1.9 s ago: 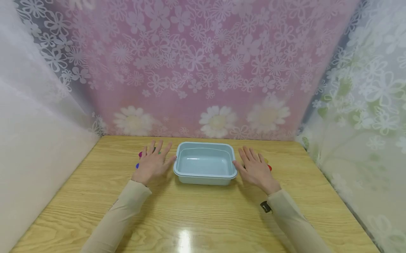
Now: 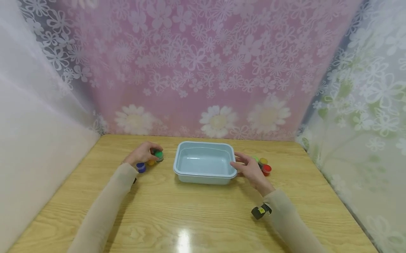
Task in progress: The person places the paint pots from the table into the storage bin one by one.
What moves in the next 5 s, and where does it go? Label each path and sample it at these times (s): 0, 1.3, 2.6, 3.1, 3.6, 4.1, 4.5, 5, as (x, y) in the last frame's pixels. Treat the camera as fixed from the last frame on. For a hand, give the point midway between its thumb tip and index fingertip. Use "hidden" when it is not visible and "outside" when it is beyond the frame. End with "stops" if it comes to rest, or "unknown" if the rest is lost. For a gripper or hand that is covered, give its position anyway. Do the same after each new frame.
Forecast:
bright green paint pot: (159, 156) (167, 146) (203, 152) (212, 156) (218, 160) stops
left hand: (165, 153) (175, 145) (210, 151) (219, 155) (225, 158) stops

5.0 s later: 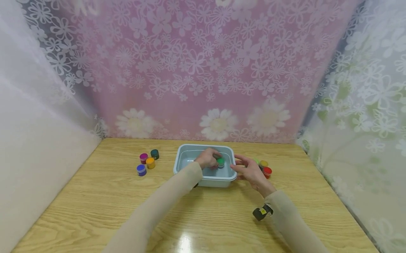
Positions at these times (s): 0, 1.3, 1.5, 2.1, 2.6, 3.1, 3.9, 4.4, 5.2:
orange paint pot: (150, 163) (150, 163) (150, 163) (150, 163) (150, 163) (150, 163) (151, 163) (153, 159) (165, 147)
left hand: (224, 162) (213, 150) (208, 150) (183, 152) (166, 153) (158, 158) (158, 161) (160, 157) (173, 146)

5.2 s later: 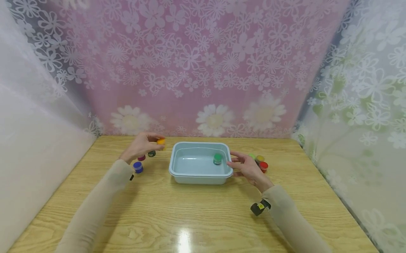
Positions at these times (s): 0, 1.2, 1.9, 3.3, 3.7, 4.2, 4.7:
orange paint pot: (161, 144) (197, 156) (206, 157) (214, 166) (215, 166) (218, 166) (219, 166)
left hand: (170, 143) (205, 155) (214, 158) (220, 166) (220, 166) (222, 164) (222, 160)

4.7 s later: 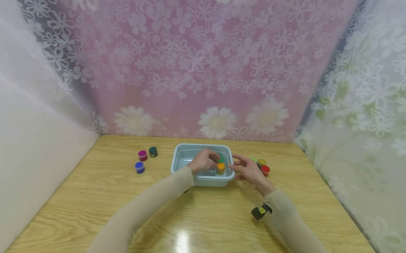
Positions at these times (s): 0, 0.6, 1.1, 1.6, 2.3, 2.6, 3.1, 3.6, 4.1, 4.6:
blue paint pot: (140, 167) (140, 167) (140, 167) (140, 167) (140, 167) (140, 167) (140, 167) (142, 165) (153, 153) (166, 147)
left hand: (224, 163) (218, 156) (201, 149) (181, 150) (156, 155) (150, 159) (148, 167) (150, 163) (161, 152) (174, 144)

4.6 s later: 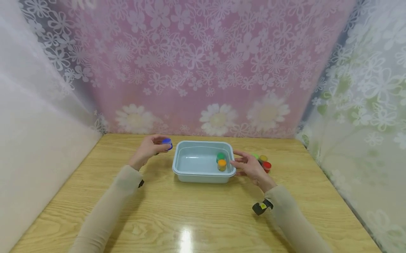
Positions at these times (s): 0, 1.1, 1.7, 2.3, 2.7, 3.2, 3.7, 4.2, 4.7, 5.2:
blue paint pot: (167, 144) (190, 147) (198, 150) (207, 153) (211, 155) stops
left hand: (175, 142) (198, 146) (205, 149) (214, 152) (218, 155) (217, 157) (217, 158) (216, 156) (214, 153) (210, 149)

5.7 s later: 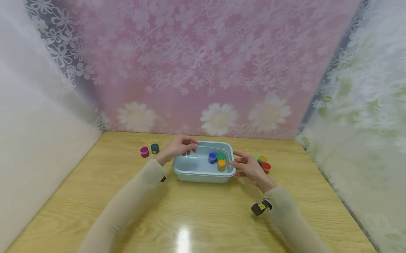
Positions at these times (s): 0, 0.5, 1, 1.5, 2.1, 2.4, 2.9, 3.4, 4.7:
magenta paint pot: (145, 152) (145, 152) (145, 152) (145, 152) (145, 152) (145, 152) (144, 152) (144, 151) (158, 141)
left hand: (202, 144) (187, 144) (170, 142) (157, 142) (153, 147) (152, 149) (151, 150) (152, 150) (166, 140)

